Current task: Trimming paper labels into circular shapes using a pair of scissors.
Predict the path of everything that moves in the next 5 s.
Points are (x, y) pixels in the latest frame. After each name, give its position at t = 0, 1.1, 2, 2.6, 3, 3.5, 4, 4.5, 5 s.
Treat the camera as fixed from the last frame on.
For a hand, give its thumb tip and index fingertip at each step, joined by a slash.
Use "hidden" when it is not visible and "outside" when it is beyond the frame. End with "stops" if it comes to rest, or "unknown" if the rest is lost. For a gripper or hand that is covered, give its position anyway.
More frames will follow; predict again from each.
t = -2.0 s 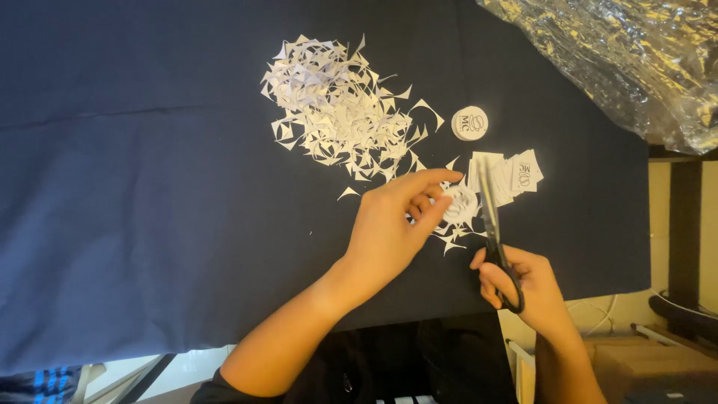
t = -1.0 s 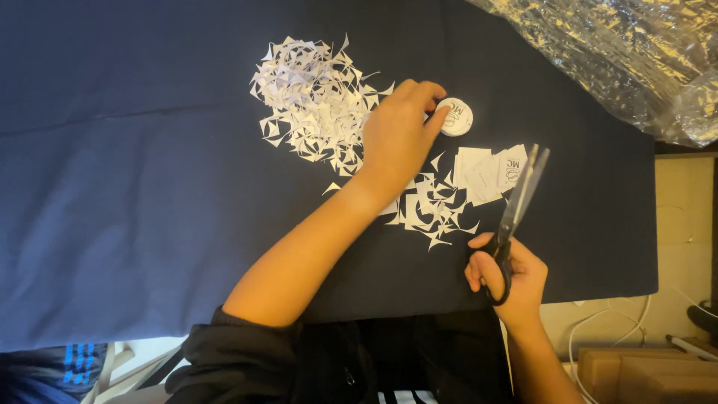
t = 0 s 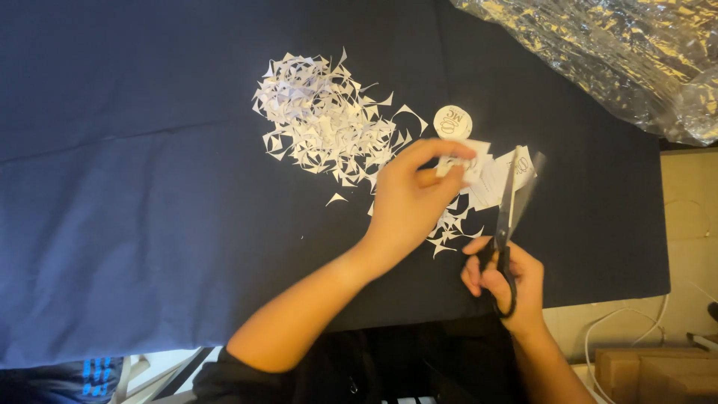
black-handled scissors: (503, 233) (467, 232) (467, 235) (477, 235) (482, 237) (488, 239) (492, 243) stops
white paper MC label: (464, 162) (447, 202) (449, 206) (450, 206) (457, 213) (455, 214) (457, 222) (456, 222) (445, 202)
left hand: (459, 170)/(470, 149) (448, 211)/(443, 198) (451, 214)/(443, 213) (454, 216)/(446, 210) (458, 223)/(457, 213) (458, 223)/(456, 214) (461, 231)/(460, 222) (461, 231)/(462, 215) (441, 202)/(456, 187)
right hand: (480, 272)/(465, 249) (434, 275)/(435, 265) (438, 263)/(448, 278) (448, 265)/(451, 269) (455, 272)/(457, 267) (462, 270)/(471, 281) (467, 276)/(473, 281) (478, 279)/(487, 289) (469, 277)/(472, 277)

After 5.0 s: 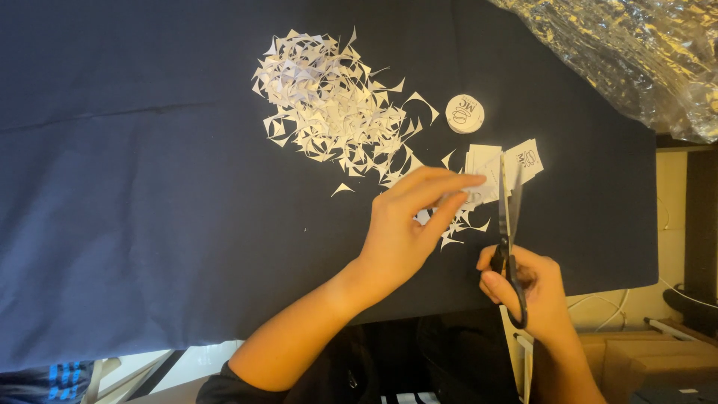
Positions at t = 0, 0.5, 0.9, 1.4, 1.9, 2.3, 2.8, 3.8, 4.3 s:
black-handled scissors: (506, 236) (495, 235) (491, 233) (491, 228) (498, 234) (504, 238) (507, 235) (508, 239) (501, 234)
white paper MC label: (468, 196) (472, 196) (472, 200) (475, 201) (474, 203) (480, 205) (479, 205) (477, 205) (473, 199)
left hand: (462, 196)/(481, 181) (474, 210)/(469, 192) (475, 212)/(467, 200) (476, 214)/(467, 201) (477, 214)/(473, 200) (479, 220)/(473, 189) (477, 217)/(477, 189) (475, 211)/(476, 178) (466, 202)/(472, 180)
right hand: (480, 272)/(481, 272) (468, 274)/(462, 265) (464, 269)/(456, 257) (462, 263)/(457, 257) (467, 262)/(472, 268) (474, 265)/(471, 266) (478, 265)/(485, 276) (483, 268)/(493, 283) (477, 269)/(484, 276)

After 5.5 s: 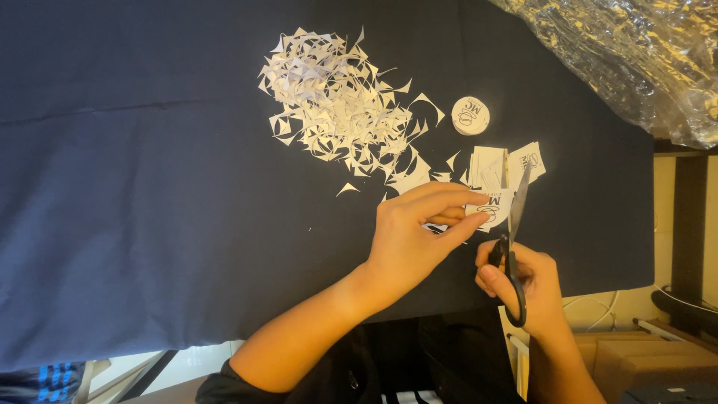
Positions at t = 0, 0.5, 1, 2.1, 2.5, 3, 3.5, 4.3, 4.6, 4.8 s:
left hand: (482, 216)/(484, 201) (484, 214)/(488, 199) (484, 218)/(487, 202) (482, 229)/(493, 210) (480, 228)/(493, 214) (485, 222)/(490, 210) (483, 223)/(492, 210) (480, 216)/(485, 196) stops
right hand: (479, 265)/(480, 272) (484, 267)/(493, 279) (485, 274)/(483, 271) (491, 280)/(502, 291) (491, 279)/(505, 290) (487, 272)/(486, 271) (490, 274)/(499, 286) (487, 270)/(496, 282) stops

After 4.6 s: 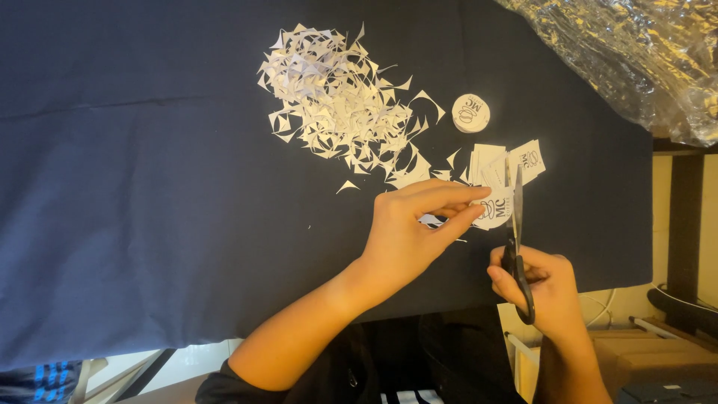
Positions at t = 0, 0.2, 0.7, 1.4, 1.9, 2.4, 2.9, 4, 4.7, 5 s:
white paper MC label: (491, 208) (490, 208) (484, 202) (489, 211) (490, 212) (490, 211) (491, 211) (490, 216) (488, 223) (484, 219)
left hand: (479, 210)/(488, 194) (478, 208)/(487, 192) (472, 201)/(482, 189) (485, 219)/(490, 198) (486, 220)/(491, 199) (486, 220)/(490, 200) (486, 220)/(489, 201) (483, 218)/(493, 198) (480, 225)/(498, 203) (476, 220)/(497, 201)
right hand: (487, 267)/(498, 281) (487, 267)/(497, 282) (481, 263)/(485, 276) (478, 268)/(475, 271) (478, 268)/(476, 271) (477, 265)/(481, 273) (486, 269)/(494, 279) (491, 274)/(500, 285) (492, 280)/(502, 289) (490, 275)/(504, 291)

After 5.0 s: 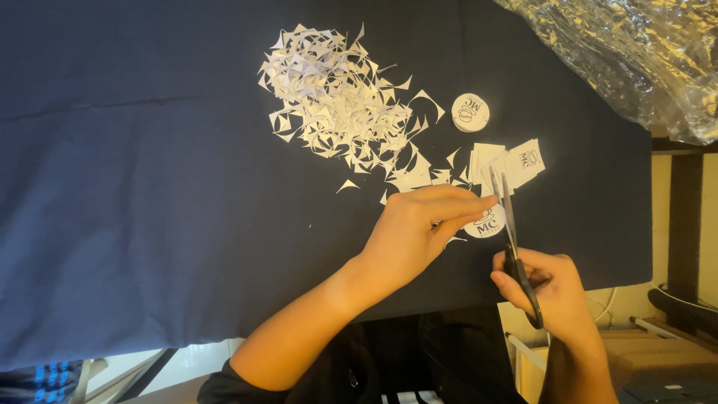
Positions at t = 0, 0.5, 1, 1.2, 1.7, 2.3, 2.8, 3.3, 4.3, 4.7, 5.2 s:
black-handled scissors: (510, 241) (476, 247) (458, 239) (456, 240) (451, 240) (451, 241) (451, 240) (459, 250) (450, 248) stops
white paper MC label: (485, 218) (466, 195) (459, 136) (475, 113) hidden hidden hidden (472, 117) stops
stack of square paper labels: (505, 167) (505, 167) (505, 167) (505, 167) (505, 167) (505, 167) (505, 167) (533, 168) hidden hidden (513, 178)
left hand: (477, 219)/(497, 200) (460, 187)/(470, 177) (456, 133)/(462, 120) (469, 102)/(479, 98) (503, 145)/(505, 90) (463, 140)/(487, 128) (465, 140)/(488, 127) (489, 184)/(514, 166) (509, 181)/(528, 190) (490, 183)/(518, 182) (505, 171)/(541, 161)
right hand: (490, 274)/(505, 290) (469, 291)/(469, 282) (466, 283)/(473, 257) (466, 283)/(476, 260) (465, 283)/(472, 259) (463, 280)/(468, 254) (462, 278)/(467, 256) (463, 281)/(473, 256) (453, 276)/(463, 252) stops

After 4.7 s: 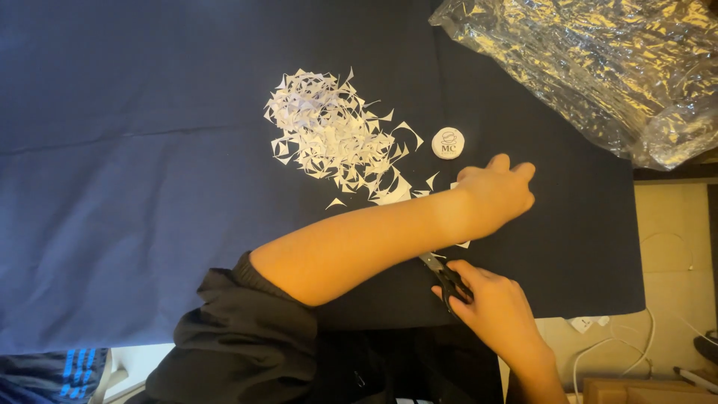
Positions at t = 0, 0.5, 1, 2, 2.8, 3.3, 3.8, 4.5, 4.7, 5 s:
black-handled scissors: (436, 267) (437, 268) (442, 285) (499, 278) (502, 273) (497, 273) (541, 258) (538, 252) (517, 241) (481, 241)
white paper MC label: hidden hidden (481, 197) (481, 197) (481, 197) (481, 197) (481, 197) (450, 192) (415, 190) (398, 174)
small bunch of paper scraps: (404, 193) (404, 193) (423, 226) (415, 204) (384, 186) (356, 160) (345, 164) stops
left hand: (475, 206)/(504, 206) (489, 195)/(523, 187) (406, 212)/(447, 213) (461, 245)/(457, 170) (431, 206)/(426, 146) (406, 179)/(391, 119) (438, 168)/(450, 155) (450, 201)/(462, 183) (424, 199)/(421, 186) (386, 176)/(398, 163)
right hand: (438, 293)/(450, 274) (441, 296)/(451, 274) (456, 323)/(463, 298) (501, 321)/(512, 290) (504, 319)/(515, 288) (499, 316)/(509, 285) (512, 290)/(528, 266) (511, 283)/(524, 267) (487, 278)/(499, 261) (446, 272)/(457, 261)

